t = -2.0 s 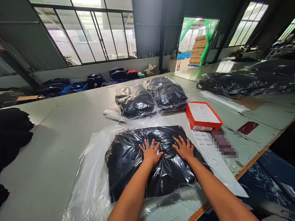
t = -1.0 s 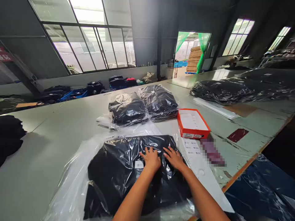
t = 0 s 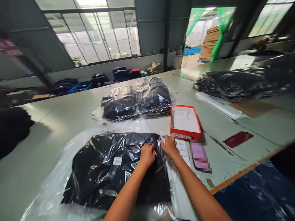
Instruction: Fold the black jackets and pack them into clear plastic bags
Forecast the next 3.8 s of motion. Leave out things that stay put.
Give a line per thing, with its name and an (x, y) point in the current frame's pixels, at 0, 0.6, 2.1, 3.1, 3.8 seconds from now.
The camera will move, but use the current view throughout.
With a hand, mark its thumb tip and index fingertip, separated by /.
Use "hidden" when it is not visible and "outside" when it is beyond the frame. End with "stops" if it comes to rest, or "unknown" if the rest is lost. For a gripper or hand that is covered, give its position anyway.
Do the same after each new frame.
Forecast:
black jacket in clear plastic bag: (118, 170) (129, 160) (92, 159) (64, 115) (62, 117)
left hand: (153, 151)/(155, 147) (106, 173)/(91, 169) (67, 167)/(69, 164) (48, 114)/(46, 111) (56, 145)/(59, 141)
right hand: (161, 141)/(163, 137) (132, 133)/(133, 128) (103, 141)/(104, 136) (78, 104)/(85, 97) (70, 143)/(74, 139)

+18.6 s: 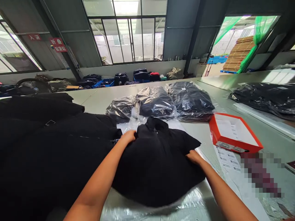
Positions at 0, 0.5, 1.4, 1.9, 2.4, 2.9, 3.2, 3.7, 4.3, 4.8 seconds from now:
folded black zip jacket: (157, 163) (158, 154) (163, 159) (160, 166) (160, 169) (161, 174) (161, 176) (162, 179) (157, 189) (163, 173)
right hand: (187, 156)/(185, 158) (184, 156)/(188, 160) (180, 142)/(181, 135) unknown

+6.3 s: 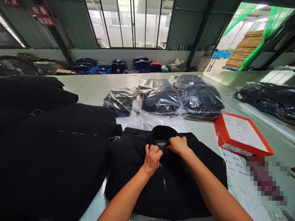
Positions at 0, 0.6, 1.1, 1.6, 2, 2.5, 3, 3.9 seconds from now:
folded black zip jacket: (165, 175) (164, 179) (165, 181) (166, 181) (165, 180) (165, 182) (165, 177) (165, 176)
black hang tags: hidden hidden hidden (162, 157) (167, 153) (160, 157) (166, 144) (165, 151)
left hand: (156, 155)/(160, 156) (157, 164)/(162, 161) (156, 175)/(164, 172) (157, 175)/(164, 172) (160, 176)/(168, 170) (162, 176)/(168, 176) (163, 162)/(167, 160) (169, 159)/(160, 144)
right hand: (166, 146)/(169, 146) (166, 146)/(167, 148) (164, 159)/(167, 157) (166, 154)/(166, 155) (168, 147)/(167, 145) (163, 161)/(162, 158) (165, 143)/(163, 135) (166, 149)/(163, 142)

